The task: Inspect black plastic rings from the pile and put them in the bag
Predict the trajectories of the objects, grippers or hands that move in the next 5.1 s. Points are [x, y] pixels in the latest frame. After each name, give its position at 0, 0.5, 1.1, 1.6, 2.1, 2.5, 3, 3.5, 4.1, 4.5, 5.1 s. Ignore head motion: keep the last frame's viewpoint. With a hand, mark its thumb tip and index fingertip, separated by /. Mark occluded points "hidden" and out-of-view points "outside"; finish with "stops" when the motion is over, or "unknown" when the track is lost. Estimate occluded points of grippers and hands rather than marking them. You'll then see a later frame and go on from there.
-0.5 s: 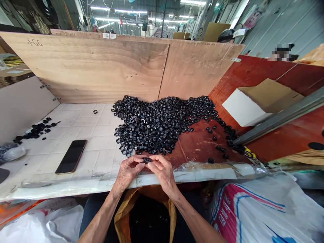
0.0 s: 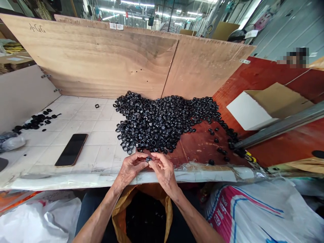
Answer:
black plastic ring: [148, 159] [147, 161] [146, 159] [147, 171] hidden hidden hidden hidden hidden hidden hidden
black plastic ring: [149, 159] [148, 161] [147, 158] [148, 171] hidden hidden hidden hidden hidden hidden hidden
black plastic ring: hidden hidden hidden hidden hidden [156, 155] [149, 158] [149, 159] hidden hidden hidden
left hand: [149, 163]/[148, 158] [149, 163]/[149, 158] [148, 161]/[146, 157] [148, 174]/[148, 169] [142, 198]/[151, 192] [141, 160]/[141, 157] [143, 161]/[145, 155] [147, 162]/[146, 157] stops
right hand: [150, 161]/[150, 156] [152, 159]/[149, 165] [149, 160]/[149, 161] [150, 175]/[147, 171] [149, 194]/[153, 196] [159, 159]/[157, 156] [150, 161]/[148, 157] [150, 162]/[149, 158] [149, 158]/[149, 162] [149, 159]/[145, 158] [149, 156]/[146, 154]

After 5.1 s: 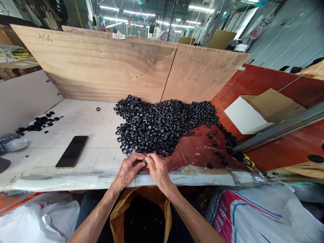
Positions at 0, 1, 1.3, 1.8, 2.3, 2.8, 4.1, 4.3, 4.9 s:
black plastic ring: [144, 161] [144, 167] [144, 173] hidden hidden hidden hidden hidden hidden
left hand: [145, 163]/[146, 160] [145, 170]/[145, 167] [145, 175]/[145, 173] [154, 182]/[155, 180] [152, 154]/[155, 157] [151, 163]/[153, 158] [154, 164]/[155, 160] stops
right hand: [148, 159]/[145, 157] [148, 167]/[147, 171] [148, 174]/[146, 174] [159, 174]/[160, 176] [164, 160]/[160, 157] [160, 160]/[160, 159] [156, 163]/[152, 160] [157, 162]/[151, 158] [156, 159]/[154, 152]

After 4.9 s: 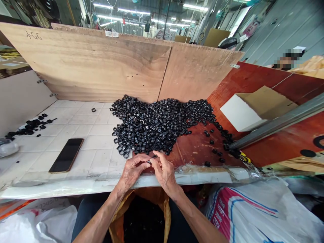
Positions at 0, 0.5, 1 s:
black plastic ring: [150, 161] [149, 160] [151, 177]
left hand: [150, 163]/[150, 161] [149, 162]/[149, 160] [149, 180]/[152, 180]
right hand: [153, 160]/[151, 152] [151, 162]/[152, 164] [151, 181]/[152, 180]

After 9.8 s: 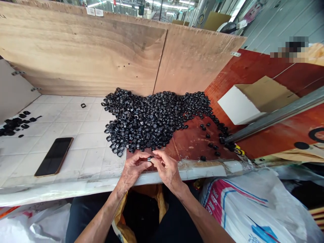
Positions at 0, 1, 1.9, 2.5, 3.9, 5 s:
black plastic ring: [150, 159] [148, 159] [148, 158] [146, 176] hidden hidden
left hand: [151, 163]/[149, 158] [150, 162]/[149, 158] [150, 161]/[147, 158] [146, 180]/[149, 178] [134, 158]/[131, 156] [139, 162]/[139, 156]
right hand: [153, 159]/[151, 153] [153, 160]/[146, 157] [153, 160]/[152, 162] [149, 175]/[148, 179] [145, 159]/[144, 153] [143, 159]/[139, 156]

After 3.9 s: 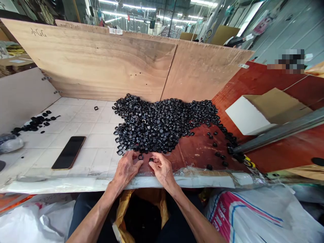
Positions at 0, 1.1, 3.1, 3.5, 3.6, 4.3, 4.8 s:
black plastic ring: [141, 157] [146, 160] hidden hidden hidden [147, 172] hidden
left hand: [140, 160]/[138, 157] [146, 164]/[146, 158] unknown

